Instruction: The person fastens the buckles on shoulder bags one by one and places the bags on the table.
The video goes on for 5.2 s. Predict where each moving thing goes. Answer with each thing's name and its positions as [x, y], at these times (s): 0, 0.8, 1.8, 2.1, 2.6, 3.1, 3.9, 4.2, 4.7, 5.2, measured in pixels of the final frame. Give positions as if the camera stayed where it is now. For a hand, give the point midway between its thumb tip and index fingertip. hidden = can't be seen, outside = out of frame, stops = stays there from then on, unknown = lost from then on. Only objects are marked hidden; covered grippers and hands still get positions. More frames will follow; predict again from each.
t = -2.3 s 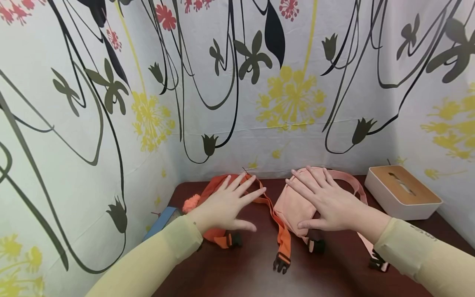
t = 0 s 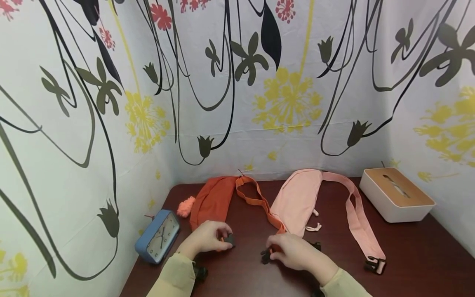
right hand: [273, 254] [269, 242] [262, 234] [254, 232] [247, 233] [246, 236] [243, 236] stops

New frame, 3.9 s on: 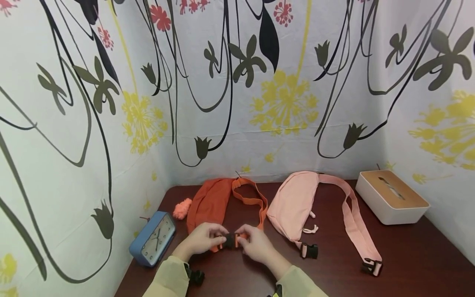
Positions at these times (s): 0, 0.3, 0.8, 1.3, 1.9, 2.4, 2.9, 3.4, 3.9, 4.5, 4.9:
left hand: [231, 238] [231, 239] [231, 239] [231, 239] [231, 239] [231, 238] [232, 238] [236, 231] [269, 239] [306, 245] [313, 243]
right hand: [240, 238] [240, 239] [238, 239] [238, 239] [237, 238] [236, 238] [236, 238] [237, 232] [278, 225] [346, 223] [366, 238]

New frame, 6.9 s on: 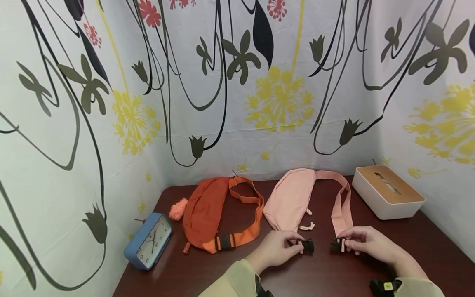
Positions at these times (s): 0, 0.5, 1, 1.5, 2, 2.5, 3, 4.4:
right hand: [347, 241] [341, 236] [331, 237] [329, 238] [327, 239] [326, 240] [324, 241] [319, 243]

